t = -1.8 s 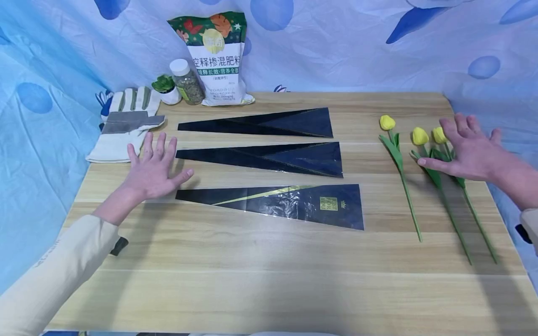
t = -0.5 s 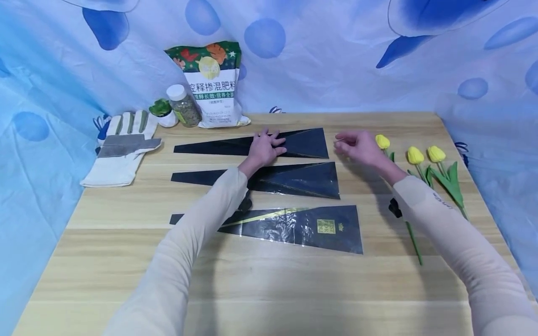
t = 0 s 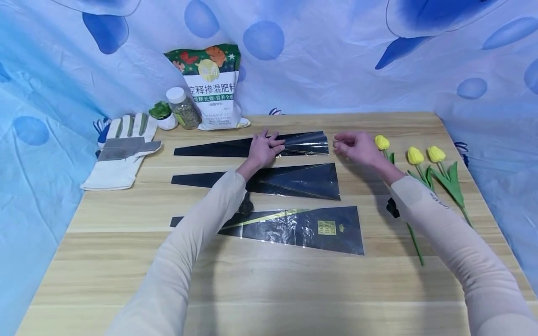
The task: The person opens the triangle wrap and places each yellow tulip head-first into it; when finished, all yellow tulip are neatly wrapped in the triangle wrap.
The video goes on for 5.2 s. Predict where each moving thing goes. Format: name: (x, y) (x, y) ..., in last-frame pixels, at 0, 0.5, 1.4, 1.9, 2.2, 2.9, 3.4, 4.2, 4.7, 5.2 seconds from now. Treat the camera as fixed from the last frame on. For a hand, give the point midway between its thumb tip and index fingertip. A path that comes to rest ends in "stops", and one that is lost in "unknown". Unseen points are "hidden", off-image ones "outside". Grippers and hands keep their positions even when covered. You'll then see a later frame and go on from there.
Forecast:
yellow tulip: (398, 191) (398, 191) (398, 191) (398, 191) (398, 191) (398, 191) (398, 191) (403, 195) (397, 191) (395, 153)
left hand: (280, 143) (279, 141) (277, 137) (275, 136) (273, 135) stops
right hand: (332, 141) (323, 132) (318, 136) (321, 136) (325, 137) (381, 153) (405, 195) (399, 199) (394, 192) (389, 159)

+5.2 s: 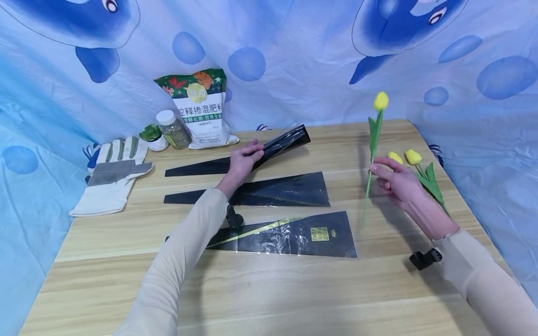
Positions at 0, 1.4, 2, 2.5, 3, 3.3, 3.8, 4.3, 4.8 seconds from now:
yellow tulip: (372, 157) (380, 102) (351, 119) (334, 129) (324, 135) (321, 138) (317, 141) (310, 148) (314, 148)
right hand: (369, 163) (362, 107) (337, 123) (322, 132) (314, 138) (311, 140) (310, 145) (316, 148) (347, 140)

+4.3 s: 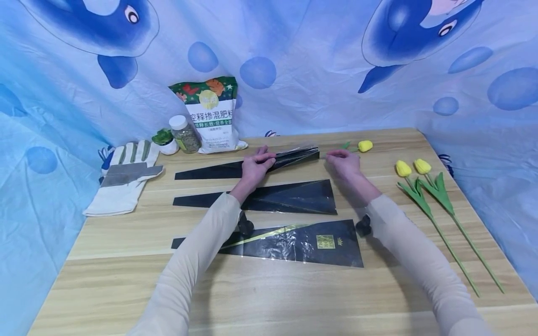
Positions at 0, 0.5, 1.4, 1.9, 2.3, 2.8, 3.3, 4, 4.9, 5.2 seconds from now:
yellow tulip: (318, 154) (321, 155) (320, 156) (320, 156) (320, 155) (317, 155) (312, 156) (301, 160) (289, 164) (289, 164)
right hand: (324, 155) (356, 147) (349, 148) (350, 148) (350, 148) (343, 147) (341, 146) (332, 151) (317, 158) (318, 158)

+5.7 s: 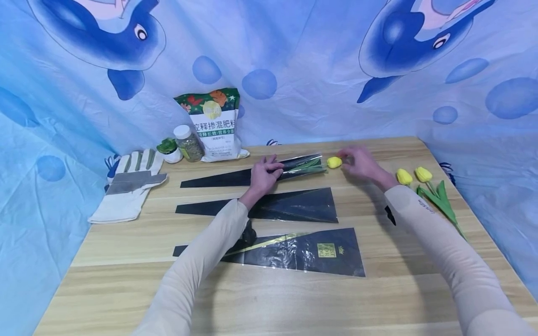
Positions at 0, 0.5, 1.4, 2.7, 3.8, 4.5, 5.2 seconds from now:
left hand: (278, 168) (279, 167) (282, 167) (281, 163) (295, 200) stops
right hand: (338, 161) (335, 160) (321, 164) (331, 162) (341, 191) (338, 197) (338, 197)

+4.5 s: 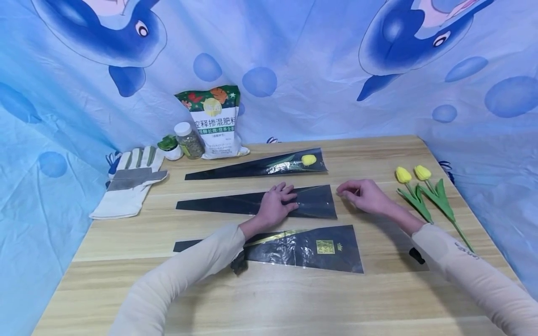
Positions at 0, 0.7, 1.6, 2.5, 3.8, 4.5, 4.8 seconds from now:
yellow tulip: (429, 217) (429, 217) (429, 217) (429, 217) hidden (439, 189) (420, 178)
right hand: (337, 195) (338, 195) (362, 192) (435, 220) unknown

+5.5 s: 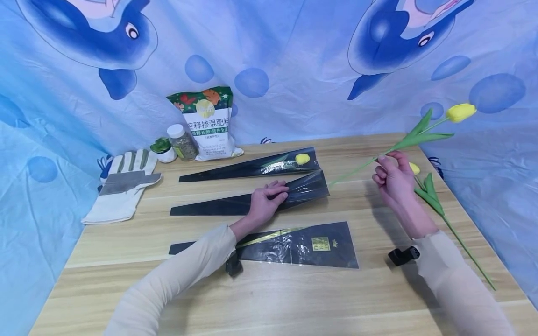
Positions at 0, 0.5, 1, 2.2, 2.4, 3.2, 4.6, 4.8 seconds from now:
yellow tulip: (394, 149) (368, 159) (350, 166) (335, 180) (332, 182) (331, 187) stops
right hand: (382, 156) (355, 164) (340, 170) (327, 182) (327, 185) (356, 176) (360, 173) (360, 172)

